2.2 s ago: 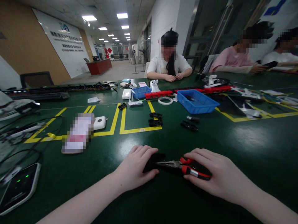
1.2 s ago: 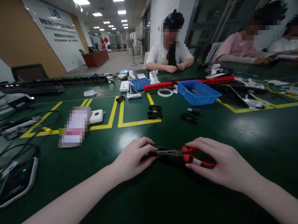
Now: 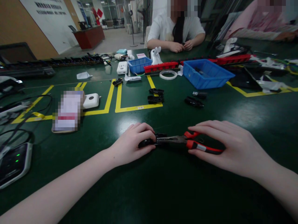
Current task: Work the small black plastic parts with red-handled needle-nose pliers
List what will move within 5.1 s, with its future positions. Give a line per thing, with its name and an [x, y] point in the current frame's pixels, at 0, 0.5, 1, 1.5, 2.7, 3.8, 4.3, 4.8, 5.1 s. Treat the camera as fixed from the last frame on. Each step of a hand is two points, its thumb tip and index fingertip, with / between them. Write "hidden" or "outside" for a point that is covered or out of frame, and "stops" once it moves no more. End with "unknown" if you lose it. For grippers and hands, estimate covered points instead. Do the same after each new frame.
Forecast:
red-handled needle-nose pliers: [188, 141] [187, 140] [186, 141] [187, 138] [181, 139] [181, 132] [177, 141] [184, 134] [203, 119]
left hand: [153, 145]/[155, 143] [153, 145]/[156, 138] [153, 145]/[157, 138] [152, 146]/[156, 141] [154, 147]/[155, 141] [155, 148]/[156, 143] [155, 147]/[157, 142] [158, 153]/[158, 148] [158, 156]/[159, 148]
right hand: [192, 145]/[189, 131] [193, 144]/[188, 129] [192, 146]/[187, 132] [191, 142]/[187, 128] [183, 145]/[182, 129] [185, 140]/[179, 121] [178, 150]/[178, 136] [183, 141]/[182, 130] [195, 128]/[193, 115]

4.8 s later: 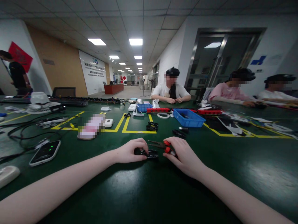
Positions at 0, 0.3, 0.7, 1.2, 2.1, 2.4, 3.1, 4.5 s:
red-handled needle-nose pliers: [165, 146] [175, 137] [169, 148] [168, 156] [168, 159] [168, 157] [167, 157] [164, 158]
small black plastic part: [141, 152] [142, 152] [146, 158] [146, 164] [145, 162] stops
left hand: [146, 158]/[147, 155] [146, 159]/[148, 156] [146, 164]/[149, 159] [153, 175]/[150, 163] [149, 165]/[150, 166] [151, 168]/[151, 166] [150, 168]/[151, 165] [150, 172]/[152, 162]
right hand: [164, 151]/[163, 143] [171, 142]/[170, 135] [172, 148]/[167, 145] [168, 150]/[168, 153] [168, 152]/[168, 157] [169, 151]/[168, 155] [168, 151]/[166, 154] [164, 156]/[167, 156]

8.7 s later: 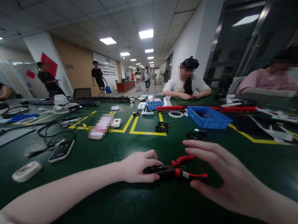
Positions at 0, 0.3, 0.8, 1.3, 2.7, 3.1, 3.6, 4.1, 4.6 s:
red-handled needle-nose pliers: [176, 170] [176, 169] [178, 172] [179, 172] [180, 173] [179, 173] [182, 174] [180, 173] [178, 173]
left hand: [158, 180]/[163, 166] [159, 180]/[162, 167] [157, 183]/[155, 170] [153, 180]/[155, 173] [155, 182]/[156, 173] [154, 182]/[156, 172] [154, 180]/[159, 169] [154, 177]/[157, 170] [154, 178]/[156, 171]

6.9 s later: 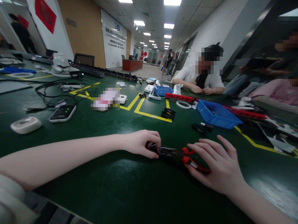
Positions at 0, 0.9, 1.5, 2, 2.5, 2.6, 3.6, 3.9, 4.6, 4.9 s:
left hand: [157, 158]/[157, 153] [157, 157]/[160, 150] [159, 150]/[160, 150] [159, 150]/[160, 149] [160, 149]/[158, 148] [160, 150]/[159, 148] [159, 150]/[158, 148] [160, 151]/[157, 148] [158, 150]/[158, 149] [154, 153]/[158, 150]

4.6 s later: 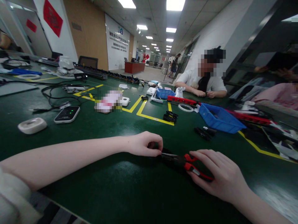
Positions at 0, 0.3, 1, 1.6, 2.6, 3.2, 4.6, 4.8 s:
small black plastic part: [155, 147] [154, 149] [154, 151] [155, 151] [155, 150] [155, 153] stops
left hand: [160, 154]/[161, 152] [157, 157]/[160, 154] [155, 160]/[161, 156] [157, 159]/[163, 155] [159, 160]/[161, 156] [159, 164]/[162, 159] stops

